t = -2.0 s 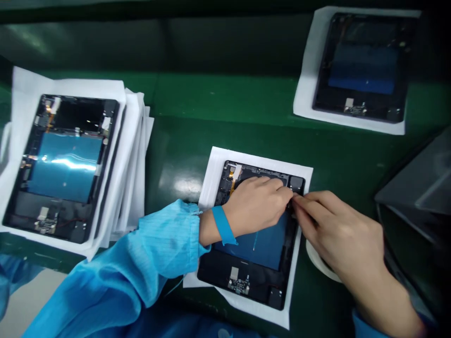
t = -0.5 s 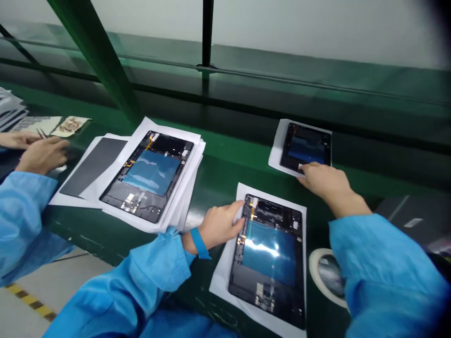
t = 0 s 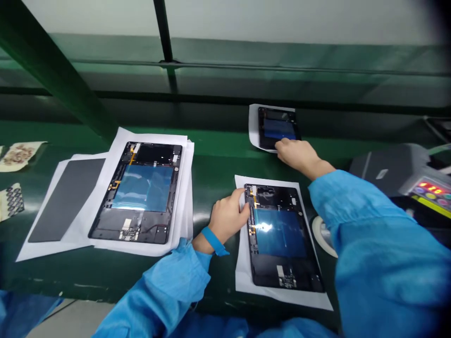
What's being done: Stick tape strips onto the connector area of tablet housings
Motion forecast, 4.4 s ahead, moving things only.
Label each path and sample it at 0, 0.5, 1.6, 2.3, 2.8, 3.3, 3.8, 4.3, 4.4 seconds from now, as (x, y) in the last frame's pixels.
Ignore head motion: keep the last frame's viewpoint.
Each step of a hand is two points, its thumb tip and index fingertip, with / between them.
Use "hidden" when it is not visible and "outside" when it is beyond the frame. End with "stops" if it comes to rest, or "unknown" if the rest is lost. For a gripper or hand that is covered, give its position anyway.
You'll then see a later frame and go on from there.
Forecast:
black tablet housing on white foam sheet: (278, 128) (302, 234) (289, 238) stops
black tweezers: hidden hidden (428, 257) (278, 191) (277, 192) (275, 188) (339, 202) (435, 222) (434, 225)
left hand: (245, 205)/(244, 191) (240, 202)/(242, 185) (257, 199)/(256, 193) (270, 211)/(266, 192) (270, 210)/(266, 194) (270, 209)/(264, 195) (266, 205)/(266, 187) stops
right hand: (276, 149)/(279, 148) (321, 307)/(299, 296) (405, 263)/(388, 249) (274, 188)/(272, 184) (272, 189)/(272, 186) (271, 191)/(268, 187) (276, 201)/(268, 192) (422, 220)/(431, 206) (425, 219)/(427, 207)

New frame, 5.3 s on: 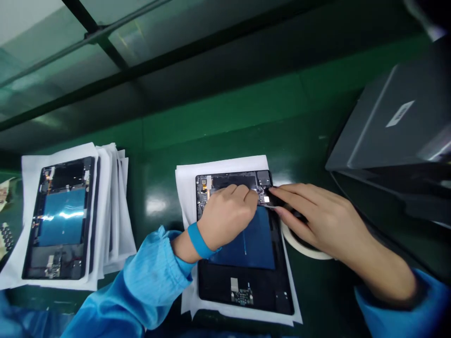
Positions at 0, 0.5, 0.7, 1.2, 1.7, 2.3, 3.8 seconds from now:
black tweezers: (283, 206) (281, 208) (280, 208) (280, 208) (273, 207) (275, 209) (281, 197)
small white tape strip: (265, 199) (268, 201) (269, 202) (269, 202) hidden hidden (271, 190)
left hand: (251, 198)/(247, 205) (258, 197)/(256, 199) stops
right hand: (277, 208)/(270, 194) (278, 210)/(272, 194) (277, 210)/(272, 194) (276, 210)/(272, 193) (272, 208)/(268, 190) (269, 209)/(266, 196) (274, 192)/(275, 188)

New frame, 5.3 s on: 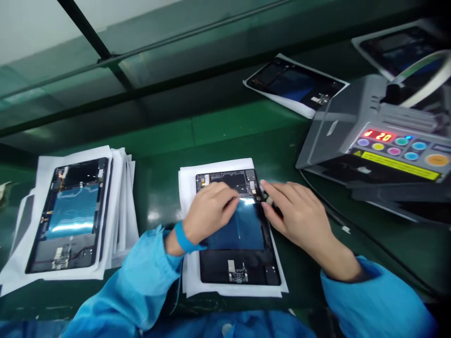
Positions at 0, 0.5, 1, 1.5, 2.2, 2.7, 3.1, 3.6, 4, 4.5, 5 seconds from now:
black tablet housing on white foam sheet: (296, 84) (296, 84) (256, 95) (219, 101) (227, 226) (233, 229) stops
black tweezers: (271, 201) (263, 209) hidden hidden hidden hidden hidden (216, 191) (215, 187) (215, 188) (211, 184)
small white tape strip: hidden hidden hidden hidden outside outside (302, 202) (204, 187) stops
left hand: (235, 198)/(234, 199) (190, 231)/(186, 209) (194, 218)/(196, 201) (189, 220)/(192, 203) (202, 241)/(209, 223) (200, 235)/(195, 206) (190, 230)/(188, 206) (211, 208)/(205, 187) (209, 207)/(207, 189) stops
right hand: (263, 202)/(260, 186) (255, 212)/(259, 208) (239, 123)/(249, 118) (224, 105)/(233, 101) (245, 299)/(223, 281) (336, 267)/(343, 260) unknown

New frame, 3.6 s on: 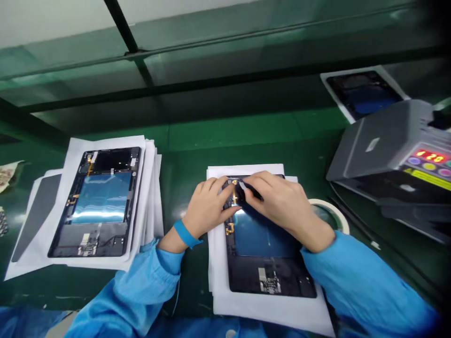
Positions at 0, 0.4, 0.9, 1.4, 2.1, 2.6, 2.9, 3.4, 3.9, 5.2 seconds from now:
black tweezers: (252, 191) (247, 187) (247, 188) (241, 183) (392, 199) (406, 201) (412, 199) (405, 199) (417, 192) (301, 200)
small white tape strip: (242, 185) (235, 181) (235, 183) (232, 183) (236, 176) stops
small white tape strip: hidden hidden hidden hidden hidden (410, 178) (411, 179) (407, 179) (410, 178) (293, 195)
left hand: (241, 208)/(234, 186) (240, 207)/(235, 189) (240, 207)/(235, 190) (238, 205)/(233, 191) (234, 196)/(235, 182) (233, 195)/(235, 181) (233, 195)/(236, 181) (233, 194)/(235, 181) (235, 193)/(234, 179) (275, 192)/(271, 190)
right hand: (251, 188)/(248, 184) (241, 186)/(239, 181) (241, 186)/(240, 182) (238, 187)/(238, 185) (370, 200)/(381, 184) (391, 197)/(398, 186) (395, 197)/(413, 181) (394, 197)/(402, 181) (408, 184)/(404, 178) (295, 200)/(285, 189)

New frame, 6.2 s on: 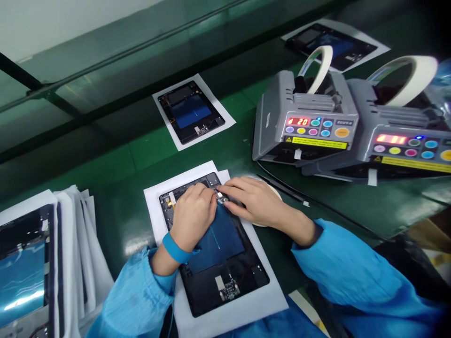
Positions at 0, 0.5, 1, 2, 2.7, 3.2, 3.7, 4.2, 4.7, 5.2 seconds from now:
black tablet housing on white foam sheet: (191, 111) (191, 111) (191, 111) (191, 111) (191, 111) (191, 111) (136, 145) (127, 150) (172, 189) (210, 256)
black tweezers: (231, 200) (226, 205) (228, 190) (220, 193) (221, 197) hidden hidden hidden hidden hidden
small white tape strip: (220, 196) (218, 204) (218, 186) (213, 191) (210, 196) (207, 200) hidden hidden hidden hidden
left hand: (213, 195)/(212, 199) (212, 194)/(214, 198) (212, 196)/(215, 199) (213, 196)/(215, 201) (214, 195)/(215, 200) (170, 229)/(175, 231) (175, 228)/(180, 230) (175, 227)/(180, 231) (118, 215)/(145, 203) (169, 218)/(162, 199)
right hand: (224, 203)/(217, 191) (223, 207)/(216, 192) (225, 191)/(220, 185) (219, 192)/(222, 195) (221, 202)/(220, 196) (184, 171)/(186, 163) (166, 170)/(165, 160) (158, 173)/(156, 162) (202, 226)/(205, 220) (274, 278)/(272, 277)

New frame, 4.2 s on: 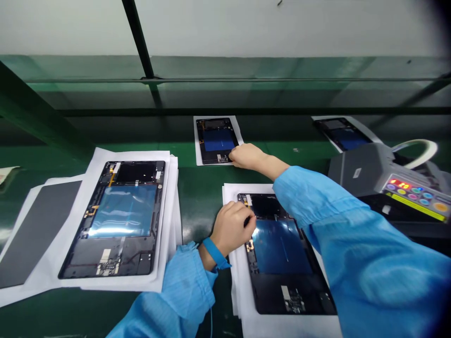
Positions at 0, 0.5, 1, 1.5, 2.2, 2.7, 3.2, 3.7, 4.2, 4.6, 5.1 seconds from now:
black tablet housing on white foam sheet: (217, 140) (269, 183) (284, 255) (289, 255) stops
black tweezers: hidden hidden hidden (400, 216) (315, 224) (318, 224) (316, 223) (316, 223) (314, 225) (311, 225) (309, 229)
small white tape strip: (386, 209) (386, 209) (386, 209) (388, 204) (297, 221) (300, 221) (300, 221) (299, 222) (297, 223) (296, 222) (295, 229)
left hand: (252, 217)/(253, 222) (220, 183)/(230, 185) (251, 207)/(243, 189) (251, 206)/(246, 189) (271, 218)/(265, 214) (296, 218)/(290, 224) (300, 215)/(293, 219) (301, 215)/(294, 221) (300, 213)/(292, 220) (298, 214)/(290, 219) (298, 216)/(290, 221)
right hand: (231, 168)/(231, 159) (324, 218)/(316, 216) (369, 300)/(365, 298) (394, 210)/(392, 208) (308, 224)/(305, 216) (313, 225)/(308, 213) (311, 224)/(305, 213) (311, 225)/(304, 214) (309, 226)/(302, 214) (306, 226)/(299, 212) (305, 231)/(301, 216)

